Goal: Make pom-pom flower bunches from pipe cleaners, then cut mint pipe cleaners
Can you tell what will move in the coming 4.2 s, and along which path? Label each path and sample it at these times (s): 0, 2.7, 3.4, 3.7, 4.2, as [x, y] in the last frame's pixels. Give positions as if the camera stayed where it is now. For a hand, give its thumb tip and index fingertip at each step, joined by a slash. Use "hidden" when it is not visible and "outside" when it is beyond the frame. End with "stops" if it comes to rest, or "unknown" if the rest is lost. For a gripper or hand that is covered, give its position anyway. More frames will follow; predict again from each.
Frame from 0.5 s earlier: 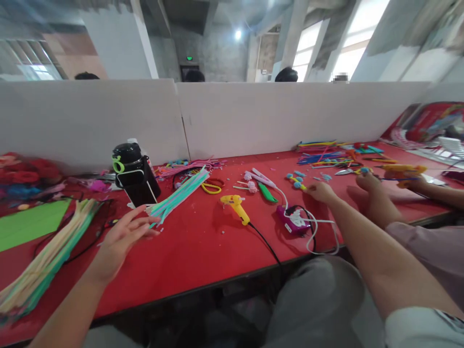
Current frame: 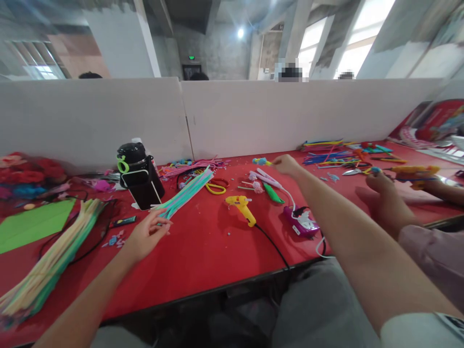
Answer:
blue and yellow pom-pom flower bunch: [261, 161] [237, 168] stops
lavender pom-pom flower: [252, 176] [242, 180] [187, 181] [189, 186] [177, 190]
pale pink pom-pom flower: [255, 185] hidden [183, 184] [187, 192] [195, 206]
left hand: [172, 222]/[168, 211] [169, 247]/[174, 245] [190, 193]/[188, 191] [194, 190]/[195, 193] [185, 193]/[187, 197]
right hand: [269, 166]/[272, 169] [239, 177]/[241, 175] [192, 189]/[191, 189] [198, 195]/[193, 196] [195, 193]/[197, 191]

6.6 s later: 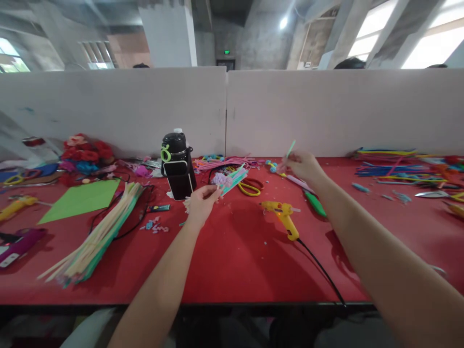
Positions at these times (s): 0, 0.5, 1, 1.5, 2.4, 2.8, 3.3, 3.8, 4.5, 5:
lavender pom-pom flower: [220, 180] [201, 179] [203, 210] [204, 205] [209, 206] [208, 208] [206, 207] [206, 208] [205, 212] [210, 207]
pale pink pom-pom flower: [227, 182] [219, 217] [219, 217] [219, 217] hidden hidden hidden hidden hidden hidden
pink pom-pom flower with mint stem: [283, 167] [232, 194] [242, 181] [227, 198] [222, 196] [219, 198] [219, 198] [220, 195] [213, 194] [222, 191]
left hand: [222, 189]/[220, 189] [216, 187]/[211, 189] [212, 216]/[203, 219] [209, 215]/[210, 217] [219, 224]/[219, 217] [218, 222]/[219, 220] [217, 221]/[218, 223] [217, 222]/[218, 224] [221, 225]/[221, 225] [215, 223]/[219, 224]
right hand: [280, 144]/[275, 150] [225, 191]/[225, 183] [232, 193]/[233, 205] [216, 211]/[219, 218] [212, 212]/[213, 216] [211, 214]/[212, 218] [211, 213]/[212, 219] [209, 219]/[211, 221] stops

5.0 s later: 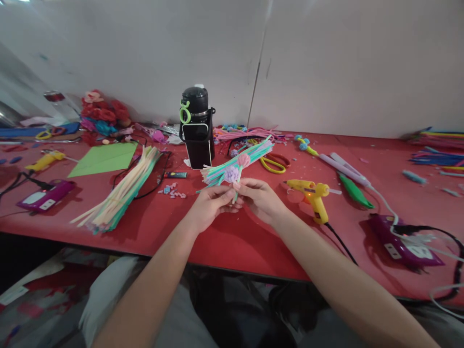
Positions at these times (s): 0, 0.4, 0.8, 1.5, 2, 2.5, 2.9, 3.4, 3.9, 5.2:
lavender pom-pom flower: [232, 175] [227, 178] [233, 181] [238, 174] [236, 176] [239, 173] [235, 173] [233, 174] [225, 190] hidden
pink pom-pom flower with mint stem: [244, 160] [239, 164] [251, 175] [255, 163] [254, 170] [257, 168] [256, 173] [250, 166] [228, 179] [214, 190]
left hand: [237, 192]/[240, 194] [236, 196]/[234, 198] [234, 199]/[233, 205] [241, 196]/[240, 197] [238, 195]/[232, 203] [235, 188]/[232, 192] [232, 186]/[228, 191] [233, 187]/[231, 183] [234, 192]/[229, 187] [231, 206]/[227, 188]
right hand: [234, 185]/[234, 191] [232, 190]/[233, 198] [234, 196]/[234, 199] [236, 184]/[240, 191] [234, 188]/[237, 195] [232, 185]/[236, 190] [232, 184]/[235, 191] [231, 184]/[234, 191] [229, 204]/[234, 207] [236, 204]/[238, 202]

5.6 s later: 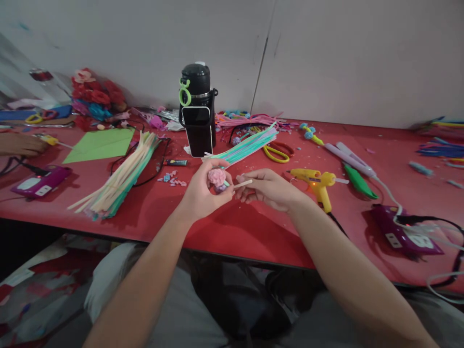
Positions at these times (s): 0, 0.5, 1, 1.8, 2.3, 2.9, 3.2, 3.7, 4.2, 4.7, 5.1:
lavender pom-pom flower: [220, 187] [221, 187] [216, 177] hidden hidden [220, 195] [219, 192] [217, 192] [215, 193] [216, 188] [226, 173]
pink pom-pom flower with mint stem: [217, 178] [230, 176] [234, 172] [209, 170] [217, 181] [213, 176] [211, 173] [218, 175] [218, 176] hidden hidden
left hand: [236, 190]/[229, 168] [233, 191]/[232, 171] [232, 183]/[227, 168] [231, 173]/[229, 176] [232, 187]/[227, 190] [231, 186]/[224, 190] [228, 180]/[224, 181] [227, 179]/[229, 184] [227, 179]/[229, 180] [224, 167]/[227, 179] [224, 172]/[228, 169]
right hand: [235, 182]/[236, 191] [230, 186]/[234, 193] [230, 182]/[237, 186] [231, 175]/[232, 180] [229, 181]/[235, 192] [231, 187]/[227, 189] [232, 187]/[227, 185] [234, 191]/[229, 192] [229, 194]/[229, 189] [229, 187]/[234, 192] [236, 179]/[247, 185]

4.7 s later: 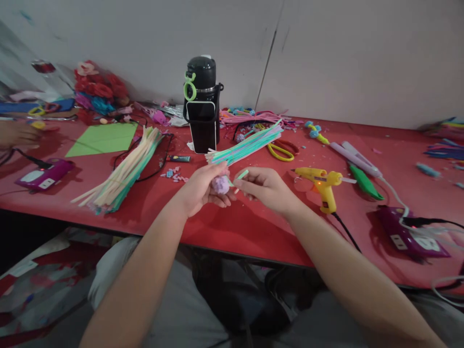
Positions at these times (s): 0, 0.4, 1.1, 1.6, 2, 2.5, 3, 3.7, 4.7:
lavender pom-pom flower: [221, 185] [232, 169] [228, 181] [226, 181] [229, 177] [226, 173] [222, 177] [227, 175] [222, 181]
left hand: [230, 163]/[231, 175] [231, 167]/[234, 165] [224, 163]/[223, 178] [222, 159]/[212, 177] [233, 173]/[221, 178] [236, 179]/[232, 177] [229, 164]/[222, 187] [238, 178]/[235, 172] [225, 157]/[230, 176]
right hand: [234, 183]/[239, 189] [242, 175]/[253, 181] [235, 185]/[243, 189] [234, 183]/[237, 187] [236, 178]/[241, 184] [234, 182]/[240, 185] [238, 183]/[231, 184] [237, 176]/[249, 184] [237, 180]/[239, 189]

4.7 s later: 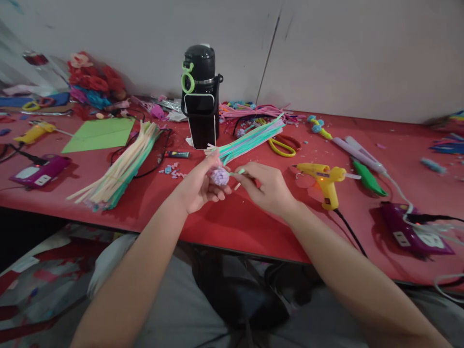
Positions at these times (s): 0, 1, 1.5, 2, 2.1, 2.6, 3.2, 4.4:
lavender pom-pom flower: [220, 177] [220, 171] [224, 174] [223, 168] [223, 169] [223, 175] [217, 184] [216, 191]
pink pom-pom flower with mint stem: hidden hidden [211, 196] [213, 188] [214, 183] [213, 179] [206, 167] [209, 172]
left hand: [224, 152]/[228, 172] [235, 177]/[230, 170] [228, 179]/[227, 177] [228, 167]/[233, 168] [218, 159]/[231, 163] [239, 185]/[239, 171] [232, 174]/[227, 170] [231, 180]/[226, 172]
right hand: [236, 176]/[238, 185] [232, 174]/[241, 183] [236, 185]/[232, 186] [236, 176]/[241, 182] [239, 173]/[246, 181] [236, 175]/[247, 182] [234, 179]/[232, 182] [244, 180]/[232, 185]

